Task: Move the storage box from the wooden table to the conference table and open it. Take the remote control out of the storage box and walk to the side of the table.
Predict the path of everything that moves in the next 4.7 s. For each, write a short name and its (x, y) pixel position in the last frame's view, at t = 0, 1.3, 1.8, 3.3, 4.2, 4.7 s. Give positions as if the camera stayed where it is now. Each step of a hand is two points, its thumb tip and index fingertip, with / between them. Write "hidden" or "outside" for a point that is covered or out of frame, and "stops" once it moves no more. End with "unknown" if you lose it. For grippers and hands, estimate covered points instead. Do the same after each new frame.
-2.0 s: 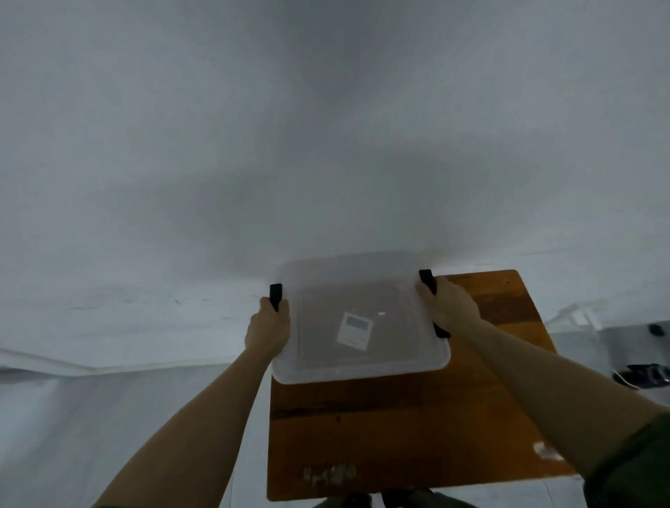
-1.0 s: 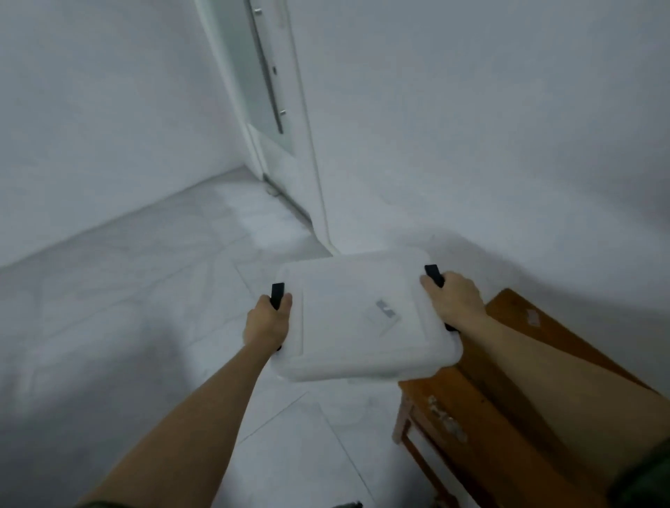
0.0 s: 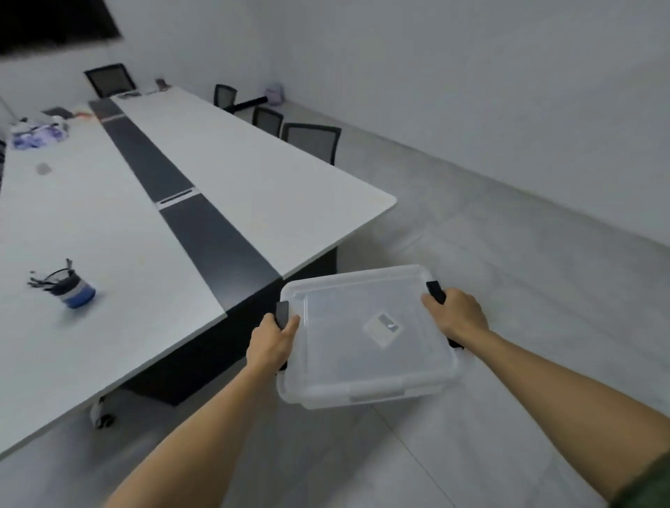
clear plastic storage box with black latches: (366, 342) (181, 257) (178, 262) (186, 270) stops
clear plastic box lid: (366, 332) (189, 265) (185, 268) (165, 224) (161, 238) (161, 238)
small white remote control with display: (383, 329) (202, 262) (198, 265) stops
left hand: (296, 314)/(283, 329) (130, 270)/(124, 284) (122, 277)/(124, 289) (130, 272)/(123, 283) (124, 277)/(128, 287) (125, 276)/(129, 286)
right hand: (425, 294)/(438, 313) (214, 230)/(227, 234) (211, 233)/(219, 237) (195, 212)/(199, 213) (166, 210)/(171, 214) (195, 277)/(208, 262)

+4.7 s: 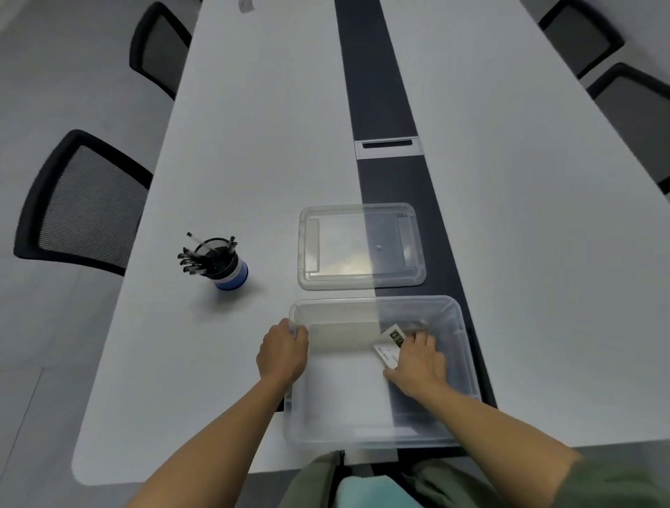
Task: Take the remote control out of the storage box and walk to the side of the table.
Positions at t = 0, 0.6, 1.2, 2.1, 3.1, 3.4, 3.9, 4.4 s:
clear plastic storage box with black latches: (379, 372) (377, 389) (377, 389) hidden hidden hidden hidden hidden
small white remote control with display: (392, 346) (410, 337) (639, 446) outside outside outside outside outside
left hand: (298, 324)/(296, 337) (358, 308)/(355, 306) (600, 443)/(588, 428) outside outside outside outside outside
right hand: (383, 369)/(409, 340) (405, 372)/(419, 326) (665, 454)/(661, 427) outside outside outside outside outside

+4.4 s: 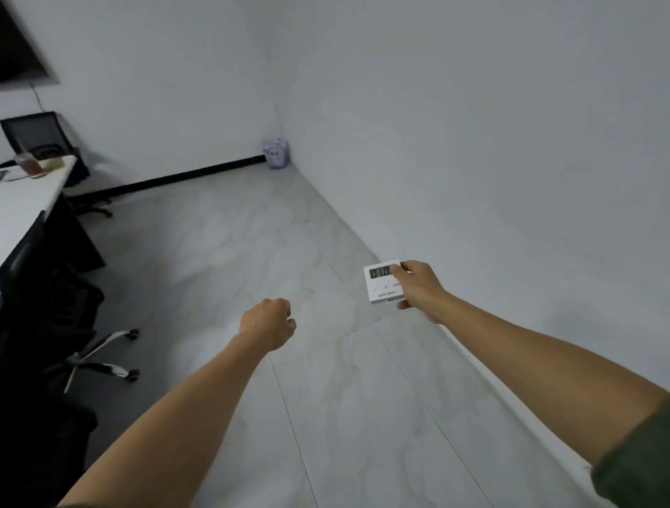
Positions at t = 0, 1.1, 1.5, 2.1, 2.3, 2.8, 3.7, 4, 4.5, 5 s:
small white remote control with display: (383, 281) (298, 142) (274, 126) (251, 110) (248, 106) (226, 96) (171, 91) (149, 90) (99, 93) (49, 103)
left hand: (292, 316)/(286, 313) (256, 159)/(253, 162) (240, 143)/(237, 145) (223, 122)/(221, 124) (223, 116)/(220, 119) (205, 109)/(202, 112) (153, 101)/(151, 104) (133, 100)/(132, 103) (84, 102)/(83, 105) (39, 108)/(39, 111)
right hand: (395, 266)/(389, 271) (302, 133)/(300, 139) (277, 118)/(275, 123) (254, 103)/(253, 107) (250, 99)/(250, 104) (227, 91)/(227, 95) (171, 87)/(171, 90) (148, 85)/(149, 89) (99, 89)/(99, 93) (45, 98)/(48, 103)

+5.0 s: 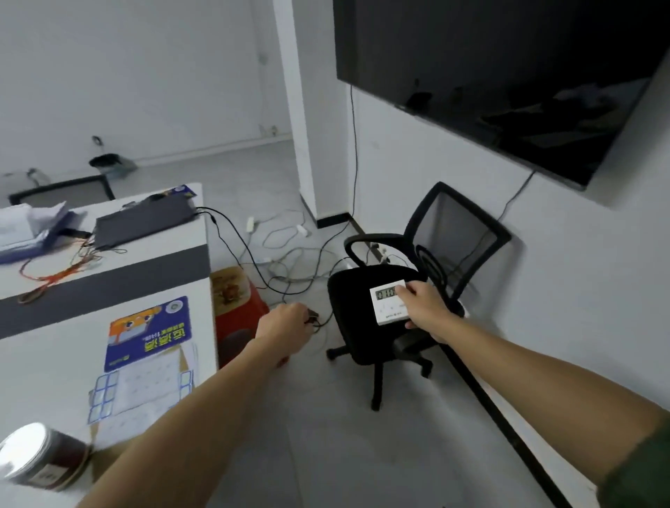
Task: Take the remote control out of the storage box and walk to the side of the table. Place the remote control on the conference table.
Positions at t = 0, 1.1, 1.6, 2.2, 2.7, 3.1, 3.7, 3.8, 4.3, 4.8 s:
small white remote control with display: (389, 303) (187, 209) (132, 216) (89, 217) (85, 218) (86, 219) (89, 224) (86, 230) (77, 257) (60, 265)
left hand: (309, 321)/(305, 324) (161, 233)/(162, 239) (117, 214)/(119, 217) (70, 215)/(81, 224) (84, 219)/(78, 222) (84, 220)/(77, 220) (60, 239)/(70, 242) (60, 239)/(72, 243) (57, 266)/(70, 262) (44, 300)/(53, 306)
right hand: (398, 284)/(394, 295) (186, 201)/(190, 206) (130, 208)/(134, 218) (95, 207)/(101, 218) (93, 205)/(103, 222) (95, 206)/(105, 226) (94, 217)/(99, 225) (95, 226)/(97, 228) (90, 246)/(70, 242) (70, 263)/(65, 259)

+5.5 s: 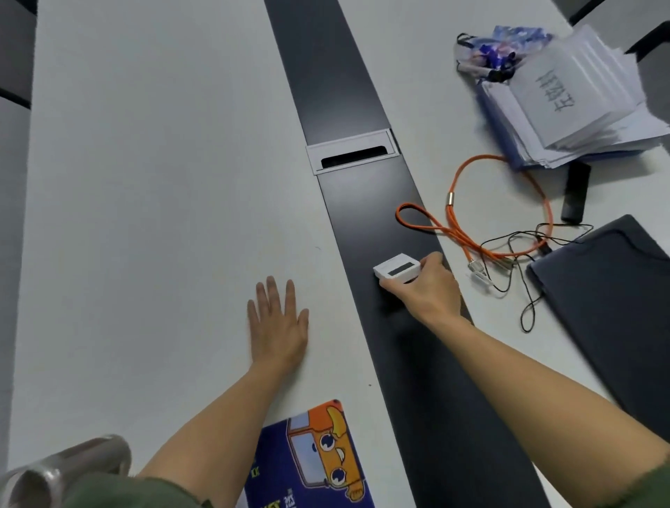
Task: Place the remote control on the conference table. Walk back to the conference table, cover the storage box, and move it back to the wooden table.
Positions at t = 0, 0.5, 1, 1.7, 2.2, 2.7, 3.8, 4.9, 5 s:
small white remote control with display: (397, 269) (381, 253) (369, 233) (372, 245) (372, 245) hidden hidden hidden hidden
left hand: (303, 307)/(286, 278) (302, 312)/(284, 283) (300, 312)/(283, 284) (263, 323)/(259, 317) outside unknown
right hand: (379, 281)/(419, 267) (398, 250)/(394, 250) (386, 229)/(379, 233) (364, 281)/(369, 293) (182, 416)/(209, 377) unknown

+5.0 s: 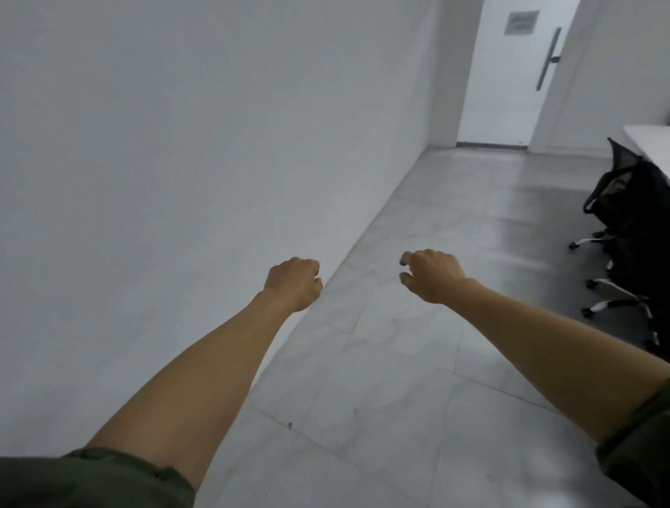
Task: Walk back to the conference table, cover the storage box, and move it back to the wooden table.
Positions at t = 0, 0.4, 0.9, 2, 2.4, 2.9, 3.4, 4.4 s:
left hand: (315, 274)/(310, 274) (379, 212)/(376, 215) (394, 160)/(391, 162) (448, 104)/(445, 107) (462, 96)/(460, 99) (485, 92)/(483, 94) (503, 82)/(502, 84) (576, 70)/(575, 73)
right hand: (402, 270)/(403, 259) (441, 219)/(445, 216) (438, 162)/(441, 162) (478, 108)/(481, 109) (489, 99)/(492, 99) (509, 95)/(513, 96) (526, 84)/(528, 85) (594, 76)/(598, 78)

